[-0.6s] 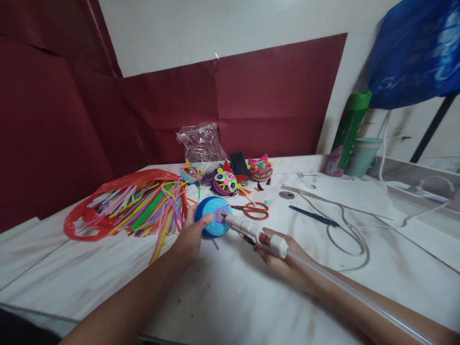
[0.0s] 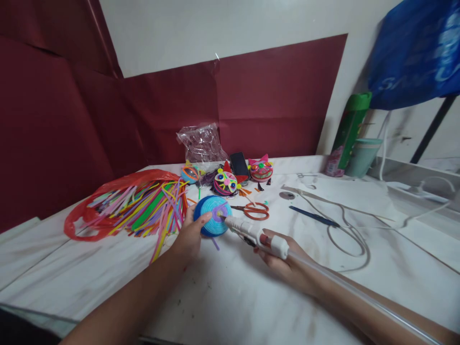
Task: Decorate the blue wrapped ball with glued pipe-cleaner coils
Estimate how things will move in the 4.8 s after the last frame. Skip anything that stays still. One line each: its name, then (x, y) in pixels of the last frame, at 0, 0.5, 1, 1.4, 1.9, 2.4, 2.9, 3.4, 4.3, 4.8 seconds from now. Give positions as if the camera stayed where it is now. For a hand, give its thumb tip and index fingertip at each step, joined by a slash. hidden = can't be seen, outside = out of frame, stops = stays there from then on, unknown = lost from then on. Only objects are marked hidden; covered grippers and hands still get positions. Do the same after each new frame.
blue wrapped ball with purple coil: (213, 216) (213, 215) (206, 204) (206, 206) (206, 210) (207, 211) (212, 215) (219, 218) (224, 226) (224, 227)
dark blue slim craft tool: (315, 216) (315, 216) (315, 216) (304, 208) (290, 199) (258, 203) (243, 225) (242, 224) (245, 232) (247, 236)
left hand: (210, 212)/(203, 203) (210, 211)/(204, 204) (211, 211)/(202, 203) (210, 200)/(202, 201) (203, 208)/(196, 202) (205, 208)/(198, 202) (209, 212)/(204, 205) (216, 216)/(209, 203) (222, 222)/(219, 209) (222, 222)/(218, 208)
right hand: (262, 251)/(262, 255) (262, 246)/(262, 252) (260, 242)/(266, 234) (290, 214)/(282, 207) (294, 206)/(292, 207) (257, 205)/(255, 217) (251, 229)/(260, 244) (252, 231)/(259, 244) (253, 236)/(266, 249) (253, 238)/(268, 253)

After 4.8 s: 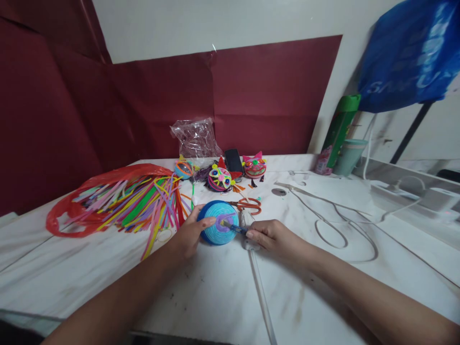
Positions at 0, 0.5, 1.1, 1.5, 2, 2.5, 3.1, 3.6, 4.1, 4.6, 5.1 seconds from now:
blue wrapped ball with purple coil: (218, 222) (218, 221) (208, 211) (209, 212) (213, 214) (215, 214) (217, 214) (216, 216) (217, 214) (219, 218) (219, 219)
dark blue slim craft tool: (240, 230) (248, 241) (290, 183) (283, 201) (292, 210) stops
left hand: (216, 217)/(211, 204) (216, 216)/(212, 205) (205, 207)/(202, 197) (207, 207)/(204, 198) (205, 210)/(203, 198) (214, 214)/(206, 201) (216, 217)/(204, 200) (218, 218)/(204, 201) (222, 222)/(203, 199) (223, 223)/(207, 202) (224, 224)/(207, 202)
right hand: (245, 232)/(259, 246) (245, 231)/(247, 250) (293, 187)/(290, 196) (292, 202)/(290, 205) (248, 205)/(240, 203) (231, 215)/(229, 217) (231, 218)/(234, 223) (232, 223)/(230, 225) (233, 221)/(235, 227) (233, 225)/(232, 227) (234, 225)/(232, 229)

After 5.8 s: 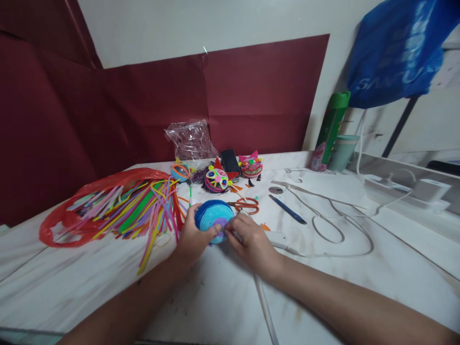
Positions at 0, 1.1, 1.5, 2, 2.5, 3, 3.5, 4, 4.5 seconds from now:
blue wrapped ball with purple coil: (215, 221) (216, 223) (216, 223) (216, 223) (216, 220) (215, 216) (219, 221) (208, 210) (203, 209)
white hot glue gun: (278, 242) (278, 242) (278, 242) (278, 242) (278, 242) (278, 242) (278, 242) (278, 242) (247, 229)
left hand: (219, 224)/(202, 205) (220, 224)/(205, 207) (219, 224)/(206, 208) (220, 224)/(206, 208) (218, 220)/(205, 208) (211, 215)/(204, 205) (218, 221)/(210, 209) (207, 213)/(201, 200) (200, 208)/(195, 199)
right hand: (229, 230)/(226, 237) (229, 227)/(229, 230) (228, 227)/(230, 230) (227, 228)/(232, 231) (228, 221)/(232, 221) (228, 221)/(232, 210) (231, 220)/(229, 208) (248, 196)/(245, 196) (263, 242)/(258, 237)

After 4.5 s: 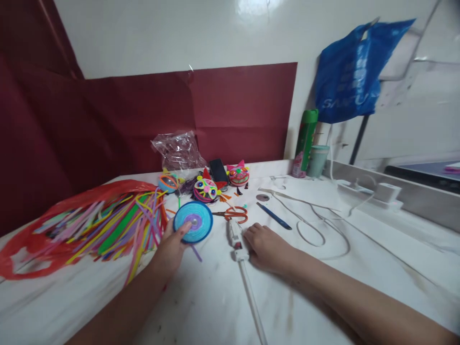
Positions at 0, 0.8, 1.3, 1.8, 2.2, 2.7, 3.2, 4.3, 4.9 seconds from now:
blue wrapped ball with purple coil: (193, 222) (197, 225) (197, 226) (196, 225) (196, 225) (194, 224) (195, 225) (202, 231) (204, 232)
white hot glue gun: (237, 241) (235, 239) (234, 241) (235, 241) (234, 242) (246, 229) stops
left hand: (190, 222)/(184, 213) (195, 226)/(185, 215) (196, 226)/(185, 215) (196, 226)/(185, 216) (195, 226)/(184, 215) (191, 224)/(184, 215) (195, 227)/(182, 214) (208, 237)/(190, 216) (207, 233)/(193, 219)
right hand: (253, 252)/(249, 248) (239, 250)/(248, 257) (238, 252)/(248, 259) (238, 250)/(248, 259) (238, 252)/(247, 260) (258, 239)/(253, 238) (237, 239)/(227, 236) (215, 233)/(218, 234) (217, 233)/(217, 236)

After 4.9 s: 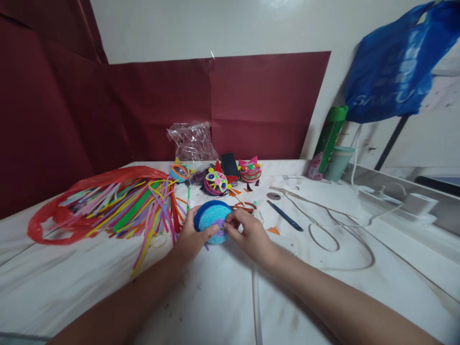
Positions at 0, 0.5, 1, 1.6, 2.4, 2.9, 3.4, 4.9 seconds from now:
right hand: (227, 224)/(227, 227) (227, 227)/(226, 226) (226, 234)/(227, 232) (225, 232)/(224, 234) (227, 233)/(213, 221) (230, 225)/(222, 221) (222, 232)/(226, 206) (225, 228)/(226, 211)

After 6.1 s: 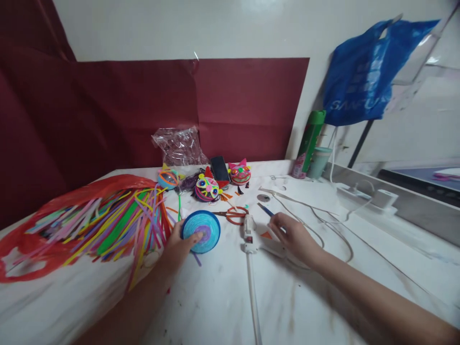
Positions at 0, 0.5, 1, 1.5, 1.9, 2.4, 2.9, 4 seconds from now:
blue wrapped ball with purple coil: (201, 232) (200, 226) (200, 220) (202, 218) (208, 219) (204, 221) (200, 220) (205, 222)
white hot glue gun: (253, 238) (253, 232) (272, 214) (287, 200) stops
right hand: (269, 223)/(271, 229) (263, 250)/(263, 234) unknown

